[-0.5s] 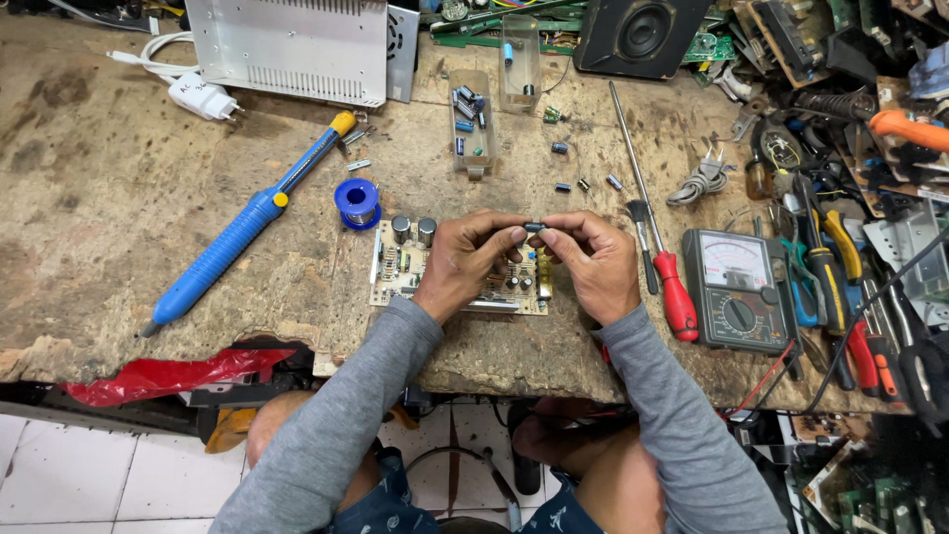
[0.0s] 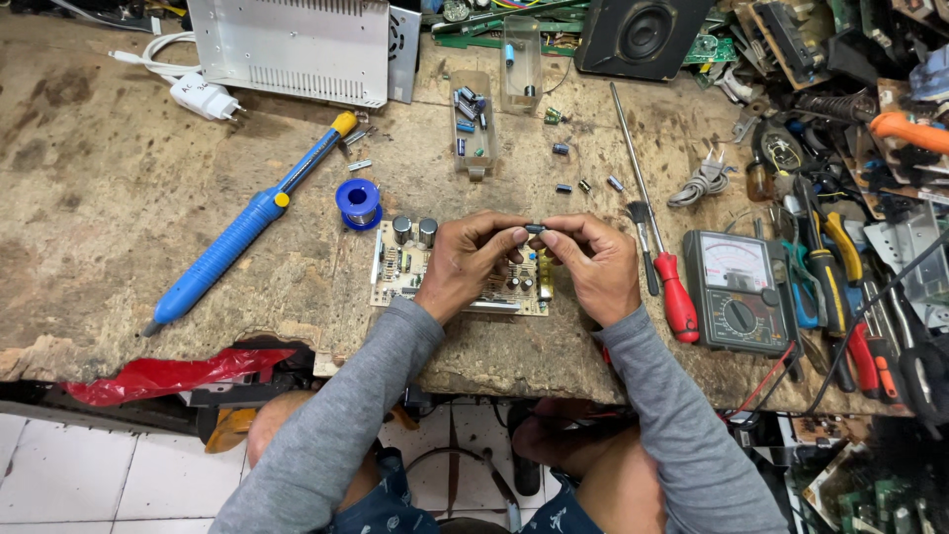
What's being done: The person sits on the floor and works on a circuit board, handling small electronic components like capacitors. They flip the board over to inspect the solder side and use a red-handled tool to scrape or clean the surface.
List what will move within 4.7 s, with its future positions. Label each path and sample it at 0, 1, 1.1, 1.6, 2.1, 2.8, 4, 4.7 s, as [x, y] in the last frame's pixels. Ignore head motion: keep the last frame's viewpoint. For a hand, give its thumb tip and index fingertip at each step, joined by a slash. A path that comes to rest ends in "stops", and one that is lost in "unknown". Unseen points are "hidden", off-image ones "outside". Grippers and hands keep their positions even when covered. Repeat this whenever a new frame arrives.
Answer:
small dark capacitor: [534, 228] [534, 230] [535, 230] [536, 229] [535, 229] [536, 230] [512, 228] [531, 248]
left hand: [522, 231]/[530, 219] [523, 232]/[531, 220] [525, 233]/[533, 220] [523, 233]/[531, 224] [521, 229]/[529, 219] [522, 230]/[529, 219] [518, 240]/[523, 216] [532, 256]/[532, 208]
right hand: [546, 231]/[544, 221] [544, 232]/[544, 221] [546, 232]/[545, 220] [547, 225]/[542, 222] [551, 227]/[543, 221] [550, 227]/[542, 223] [528, 109]/[527, 94] [537, 244]/[534, 228]

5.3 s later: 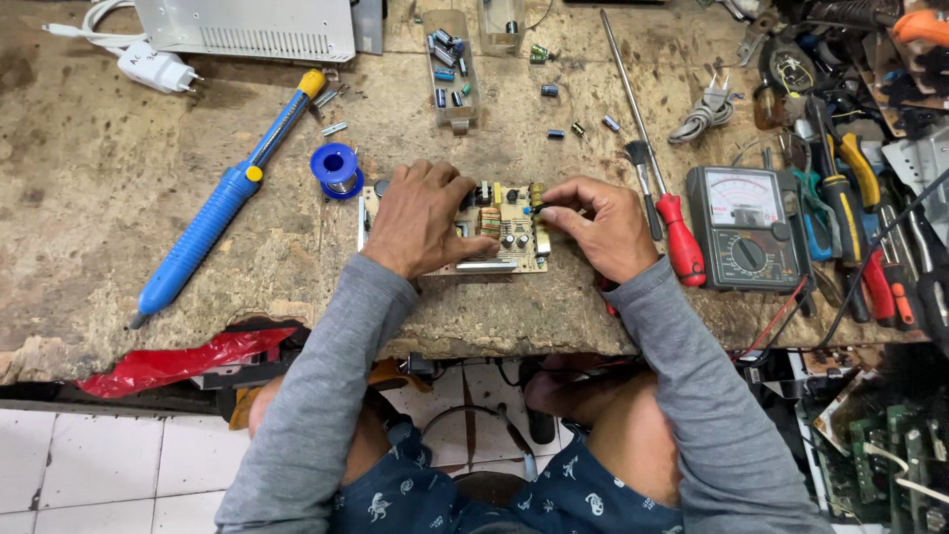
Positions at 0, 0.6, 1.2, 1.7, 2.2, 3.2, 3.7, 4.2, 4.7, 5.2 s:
left hand: [494, 247]/[471, 189] [494, 255]/[464, 201] [491, 250]/[478, 181] [490, 250]/[478, 179] [503, 258]/[491, 179] stops
right hand: [544, 211]/[541, 195] [555, 215]/[557, 197] [560, 211]/[564, 194] [559, 204]/[559, 189] [547, 214]/[543, 208] [532, 217]/[531, 213] [544, 215]/[545, 201] [561, 208]/[559, 196] stops

